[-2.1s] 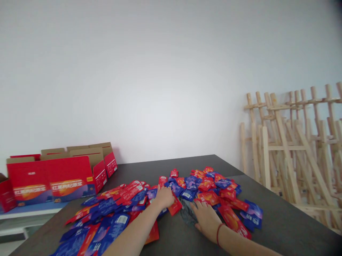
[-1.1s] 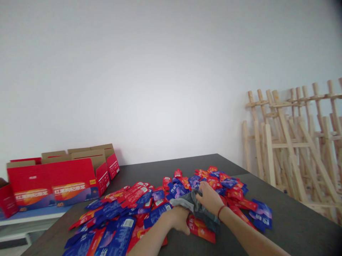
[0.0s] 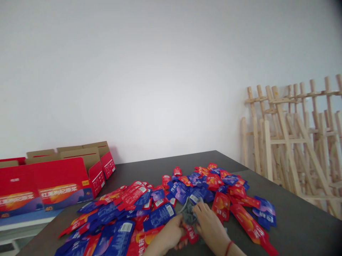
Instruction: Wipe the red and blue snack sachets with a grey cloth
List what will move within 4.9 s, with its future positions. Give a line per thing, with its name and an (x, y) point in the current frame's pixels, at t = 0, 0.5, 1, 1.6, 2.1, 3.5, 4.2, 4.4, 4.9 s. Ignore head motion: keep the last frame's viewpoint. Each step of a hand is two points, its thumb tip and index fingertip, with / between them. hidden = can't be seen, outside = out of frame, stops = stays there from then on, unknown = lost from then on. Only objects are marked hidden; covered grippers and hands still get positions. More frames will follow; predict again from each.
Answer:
grey cloth: (191, 211) (189, 217) (206, 215) (199, 219) (187, 222) (191, 219) (191, 225) (203, 220) (192, 215)
red snack sachet: (190, 232) (181, 219) (189, 218) (179, 211) (134, 197) (135, 202) stops
blue snack sachet: (179, 191) (179, 191) (179, 191) (179, 191) (179, 191) (178, 195) (183, 226) (190, 221) (185, 214)
left hand: (185, 236)/(191, 229) (184, 224)/(187, 219) (183, 217)/(182, 217) (174, 210)/(174, 212) (134, 205)/(130, 196) (178, 206)/(181, 199) (186, 230)/(193, 223) (183, 224)/(187, 218) (183, 215)/(187, 215)
right hand: (203, 223)/(194, 214) (193, 226)/(182, 212) (207, 210)/(201, 198) (202, 221)/(194, 211) (188, 213)/(182, 207) (193, 212)/(188, 201) (196, 226)/(186, 212) (206, 221)/(197, 208) (197, 217)/(187, 199)

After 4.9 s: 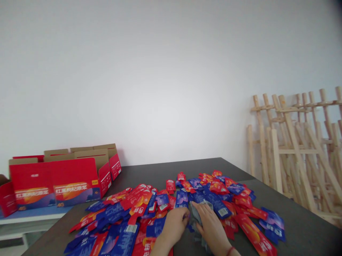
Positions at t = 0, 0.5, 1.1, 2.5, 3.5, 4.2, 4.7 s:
grey cloth: (196, 222) (208, 217) (196, 222) (202, 222) (205, 222) (200, 227) (203, 222)
blue snack sachet: (189, 219) (194, 213) (189, 212) (160, 199) stops
blue snack sachet: (182, 199) (182, 199) (182, 199) (190, 200) (190, 215) (189, 224) (191, 219)
left hand: (187, 221)/(191, 221) (183, 220)/(190, 225) (185, 226)/(188, 207) (187, 206)/(186, 205) (187, 219)/(189, 218) (186, 226)/(192, 225) (182, 218)/(187, 220)
right hand: (201, 224)/(191, 205) (210, 209)/(206, 199) (202, 227)/(194, 215) (206, 220)/(201, 207) (205, 220)/(200, 208) (203, 225)/(196, 216) (202, 213)/(198, 207)

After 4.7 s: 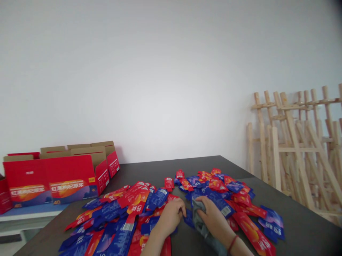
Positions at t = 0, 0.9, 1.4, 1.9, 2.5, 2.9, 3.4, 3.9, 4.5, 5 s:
grey cloth: (201, 220) (197, 227) (197, 229) (197, 229) (194, 221) (198, 227) (193, 213) (204, 218) (194, 224) (194, 224)
blue snack sachet: (189, 218) (145, 189) (140, 190) stops
red snack sachet: (169, 184) (169, 184) (169, 184) (174, 183) (185, 223) (190, 228) (186, 223) (189, 215) (185, 213) (145, 185)
left hand: (179, 216)/(185, 218) (145, 189)/(149, 188) (167, 184)/(164, 180) (177, 188)/(180, 193) (188, 227)/(193, 230) (186, 233)/(188, 240) (190, 221)/(195, 222) (184, 218)/(190, 217) (179, 215)/(190, 219) (141, 189)/(147, 186)
right hand: (200, 211)/(196, 205) (203, 222)/(196, 210) (203, 222)/(196, 211) (203, 224)/(196, 212) (201, 223)/(192, 208) (203, 226)/(194, 215) (195, 218)/(187, 205) (208, 206)/(203, 198) (197, 217)/(190, 208) (202, 221)/(196, 213)

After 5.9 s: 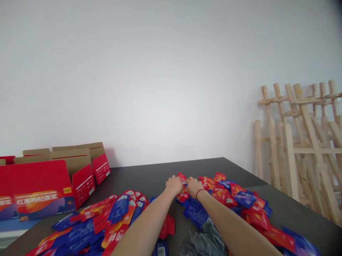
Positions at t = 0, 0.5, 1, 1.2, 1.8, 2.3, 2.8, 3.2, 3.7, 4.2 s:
grey cloth: (205, 242) (205, 242) (205, 242) (205, 242) (205, 242) (205, 242) (197, 252) outside (212, 251) (181, 252)
red snack sachet: hidden hidden hidden hidden (192, 229) (188, 224) (179, 239) (182, 242) (177, 241) hidden
right hand: (185, 186)/(185, 183) (191, 193)/(191, 189) (208, 210)/(202, 201) (218, 207)/(210, 202) unknown

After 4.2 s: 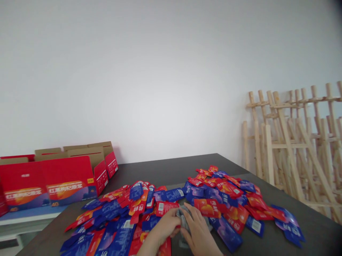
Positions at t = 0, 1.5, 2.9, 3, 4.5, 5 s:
grey cloth: (184, 224) (205, 218) (198, 231) (198, 230) (199, 227) (189, 217)
red snack sachet: hidden (185, 208) (147, 199) stops
red snack sachet: (206, 208) (206, 208) (206, 208) (198, 212) (184, 203) (182, 210)
left hand: (184, 224)/(190, 218) (177, 213)/(183, 211) (168, 208)/(172, 205) (190, 213)/(193, 209) (178, 198)/(179, 197) (180, 209)/(179, 209)
right hand: (185, 226)/(180, 209) (205, 204)/(201, 198) (205, 228)/(198, 213) (205, 227)/(199, 212) (203, 228)/(197, 219) (195, 221)/(187, 210)

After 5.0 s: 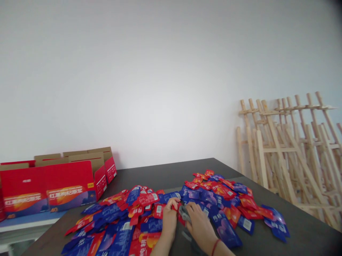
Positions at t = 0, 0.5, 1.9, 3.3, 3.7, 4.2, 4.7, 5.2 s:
grey cloth: (186, 222) (196, 229) (203, 224) (189, 227) (204, 223) (195, 228) (197, 231) (197, 231)
red snack sachet: (179, 213) (149, 199) (147, 200) (147, 200) (147, 200) (147, 200) hidden hidden
blue snack sachet: hidden (195, 208) (192, 211) (184, 225) (190, 223) (187, 219) (151, 193) (134, 196)
left hand: (177, 211)/(176, 211) (142, 201)/(145, 202) (185, 220)/(187, 219) (185, 223)/(186, 225) (181, 218)/(183, 221) (183, 220)/(187, 224) (145, 196)/(152, 193) (157, 194)/(157, 196)
right hand: (191, 223)/(183, 213) (202, 229)/(196, 211) (205, 220)/(198, 205) (196, 236)/(185, 221) (205, 219)/(201, 212) (196, 225)/(187, 218) (201, 232)/(192, 225) (200, 232)/(192, 223)

